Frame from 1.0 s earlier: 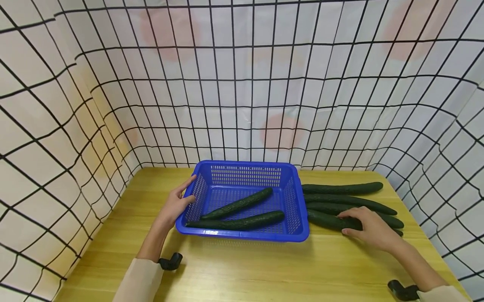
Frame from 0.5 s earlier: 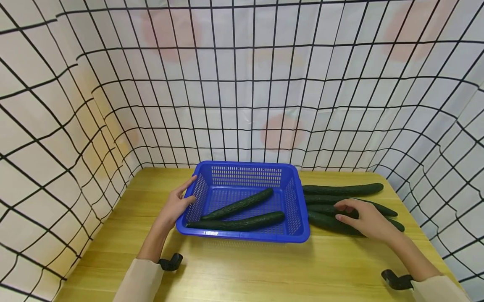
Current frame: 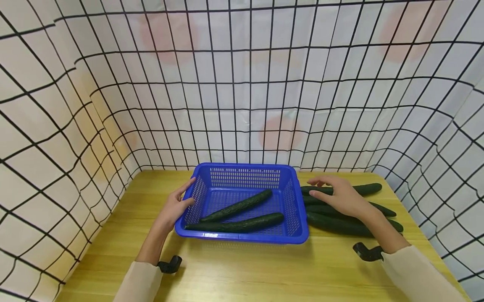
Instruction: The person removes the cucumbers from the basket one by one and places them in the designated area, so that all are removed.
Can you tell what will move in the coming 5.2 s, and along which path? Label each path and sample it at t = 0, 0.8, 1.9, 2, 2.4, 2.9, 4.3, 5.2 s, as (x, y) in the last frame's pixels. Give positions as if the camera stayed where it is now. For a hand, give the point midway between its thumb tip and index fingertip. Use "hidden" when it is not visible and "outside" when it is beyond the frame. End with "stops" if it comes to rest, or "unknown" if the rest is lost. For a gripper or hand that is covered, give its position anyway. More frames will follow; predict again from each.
dark green cucumber: (237, 207) (237, 207) (237, 207) (237, 207) (237, 208) (239, 211) (256, 188) (304, 187)
right hand: (312, 188) (267, 181) (242, 193) (242, 196) (244, 203) (246, 210) (267, 186) (313, 187)

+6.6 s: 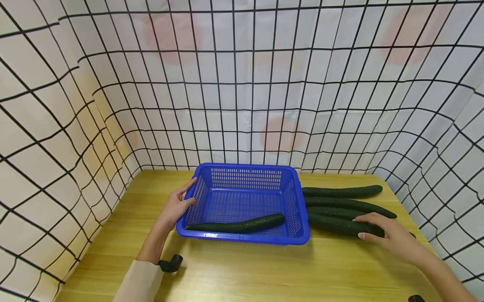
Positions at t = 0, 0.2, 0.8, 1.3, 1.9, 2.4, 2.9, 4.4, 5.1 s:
dark green cucumber: (347, 226) (348, 229) (351, 239) (354, 244) (363, 246) stops
right hand: (358, 226) (354, 231) (351, 238) (352, 242) (343, 217) (311, 203) (282, 205) (245, 226) (246, 224)

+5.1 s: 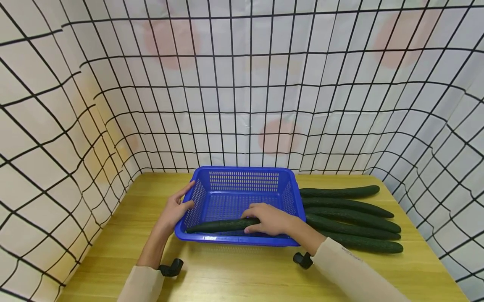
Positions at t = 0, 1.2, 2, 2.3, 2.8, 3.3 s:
long dark green cucumber: (236, 224) (255, 196) (320, 203) (342, 211) (360, 229) (363, 246)
right hand: (245, 225) (265, 196) (331, 203) (353, 211) (377, 231) (362, 246)

